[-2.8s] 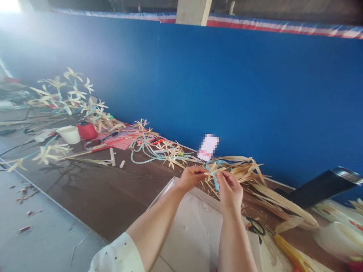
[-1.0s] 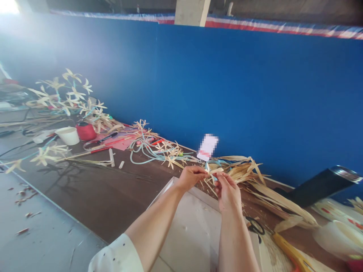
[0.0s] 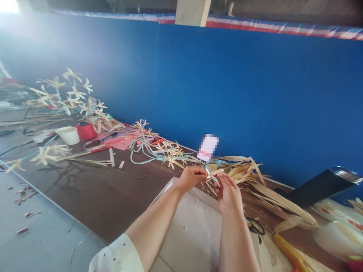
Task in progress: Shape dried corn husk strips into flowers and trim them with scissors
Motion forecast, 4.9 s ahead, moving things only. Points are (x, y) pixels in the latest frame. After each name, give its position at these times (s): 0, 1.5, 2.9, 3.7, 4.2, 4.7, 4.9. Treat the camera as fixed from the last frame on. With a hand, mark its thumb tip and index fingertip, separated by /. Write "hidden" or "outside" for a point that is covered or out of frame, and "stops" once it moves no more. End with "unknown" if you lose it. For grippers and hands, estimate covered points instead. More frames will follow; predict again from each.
yellow hot glue gun: (294, 256) (294, 256) (294, 256) (294, 256) (294, 256) outside outside
right hand: (218, 174)/(220, 174) (217, 173)/(217, 174) (215, 173)/(215, 174) (229, 164)/(231, 164) unknown

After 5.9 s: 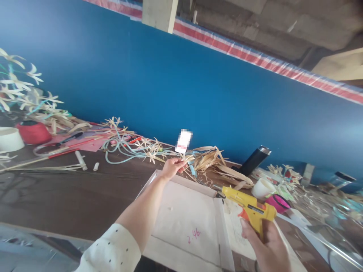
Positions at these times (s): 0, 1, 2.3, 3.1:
corn husk flower with light blue stem: (188, 160) (181, 155) stops
yellow hot glue gun: (253, 209) (202, 162) (198, 165) (198, 165)
left hand: (187, 162)/(187, 164) (179, 153)/(179, 157) stops
right hand: (244, 219)/(249, 218) (196, 172)/(197, 173) (192, 173)/(194, 170) (192, 173)/(194, 171)

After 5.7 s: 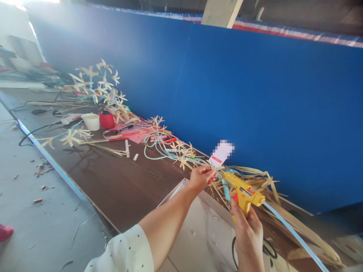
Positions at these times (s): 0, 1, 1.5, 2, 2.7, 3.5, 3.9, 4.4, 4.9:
corn husk flower with light blue stem: (219, 172) (218, 172) (221, 175) (220, 172) (222, 177) (225, 179) (226, 179) stops
left hand: (217, 170)/(216, 173) (213, 172)/(215, 173) (215, 174)/(216, 175) (215, 172)/(216, 174) (216, 178)/(218, 181) (218, 180)/(222, 183) (217, 180)/(222, 184) (222, 182)/(224, 186) (222, 182)/(223, 187)

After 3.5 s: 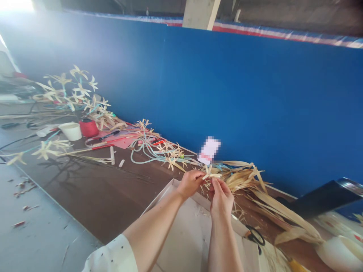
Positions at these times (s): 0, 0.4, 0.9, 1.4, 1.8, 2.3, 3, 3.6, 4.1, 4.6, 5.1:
right hand: (214, 178)/(213, 179) (214, 178)/(213, 179) (214, 179)/(215, 180) (214, 180)/(214, 181) (215, 180)/(214, 182) (215, 180)/(215, 180) (218, 179)/(225, 174) (217, 179)/(222, 174) (217, 179)/(219, 179) stops

